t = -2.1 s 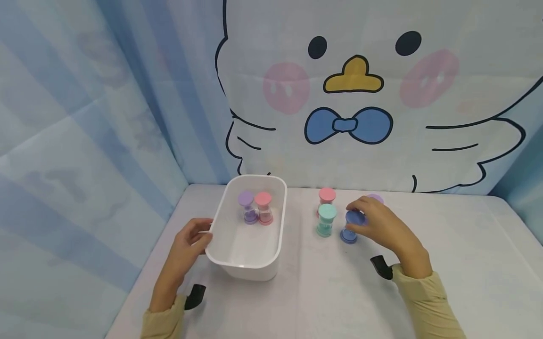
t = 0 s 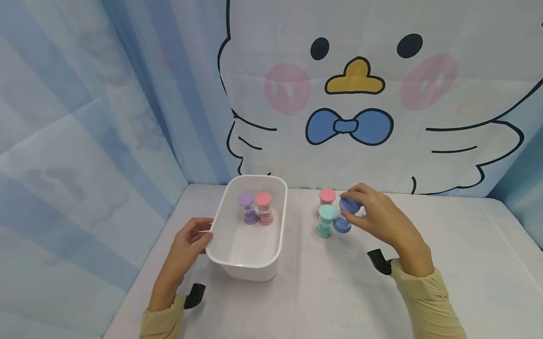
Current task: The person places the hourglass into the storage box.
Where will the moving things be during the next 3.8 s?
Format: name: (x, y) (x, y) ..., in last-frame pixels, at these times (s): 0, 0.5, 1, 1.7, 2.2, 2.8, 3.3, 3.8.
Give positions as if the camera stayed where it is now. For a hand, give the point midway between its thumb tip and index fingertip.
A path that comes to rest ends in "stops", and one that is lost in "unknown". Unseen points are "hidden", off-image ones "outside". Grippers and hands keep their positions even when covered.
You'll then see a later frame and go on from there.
blue hourglass: (346, 215) (345, 213) (343, 214) (327, 207) (311, 203) (292, 200) (281, 202) (271, 203)
right hand: (343, 207) (341, 204) (339, 205) (323, 199) (307, 194) (288, 192) (275, 194) (265, 194)

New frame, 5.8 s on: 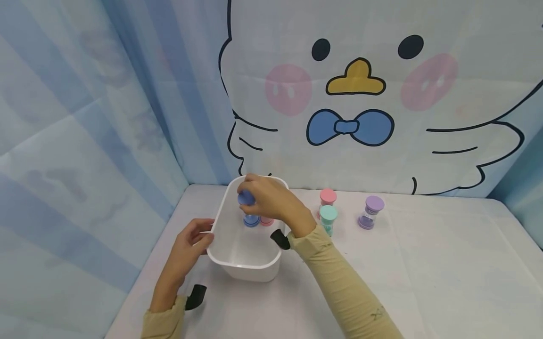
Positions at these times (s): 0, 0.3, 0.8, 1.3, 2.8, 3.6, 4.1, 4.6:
blue hourglass: (249, 210) (249, 211) (247, 212) (247, 212) (245, 223) stops
right hand: (242, 201) (241, 202) (240, 204) (240, 205) (239, 219) (239, 221) (235, 210) (247, 204)

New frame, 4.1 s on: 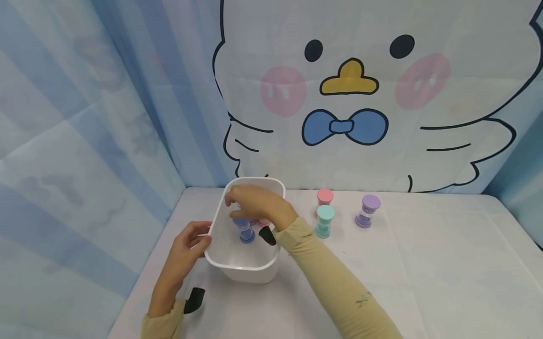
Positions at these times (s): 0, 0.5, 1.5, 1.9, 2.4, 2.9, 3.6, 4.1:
right hand: (232, 212) (243, 206) (279, 204) (295, 207) (310, 213) (317, 215) stops

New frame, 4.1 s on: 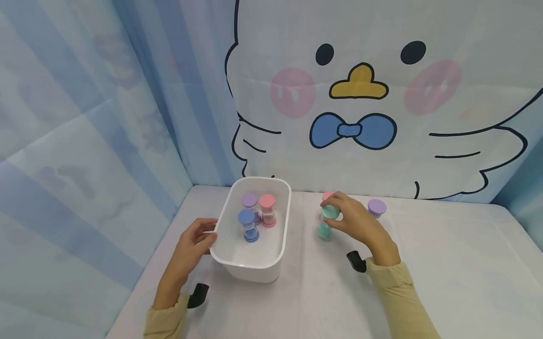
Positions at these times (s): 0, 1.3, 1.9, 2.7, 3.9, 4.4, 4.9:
mint green hourglass: (327, 222) (309, 203) (303, 198) (288, 198) (276, 207) (274, 211) (271, 216)
right hand: (324, 215) (305, 198) (299, 194) (282, 193) (269, 202) (266, 206) (264, 210)

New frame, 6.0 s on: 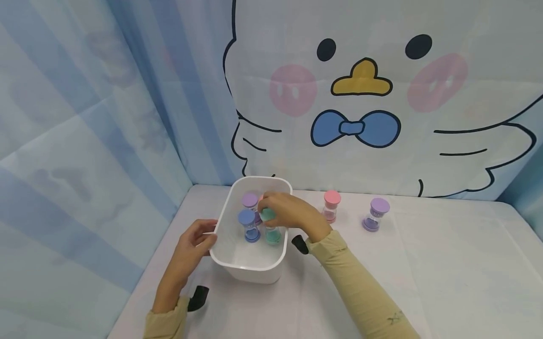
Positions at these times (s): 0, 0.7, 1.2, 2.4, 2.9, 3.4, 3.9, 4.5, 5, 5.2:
right hand: (264, 221) (264, 224) (265, 221) (287, 206) (305, 206) (321, 205) (325, 206) (328, 203) stops

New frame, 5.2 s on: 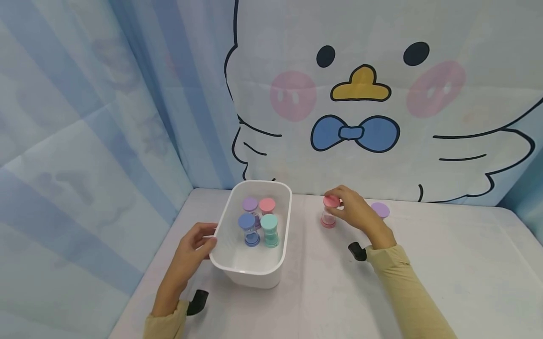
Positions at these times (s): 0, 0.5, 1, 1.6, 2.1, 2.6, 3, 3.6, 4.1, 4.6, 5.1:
pink hourglass: (330, 211) (329, 213) (327, 212) (323, 209) (320, 206) (312, 204) (308, 206) (298, 210) (287, 213) (273, 220) (264, 226)
right hand: (327, 203) (326, 204) (323, 204) (320, 202) (316, 200) (307, 198) (302, 197) (291, 200) (279, 204) (265, 210) (257, 217)

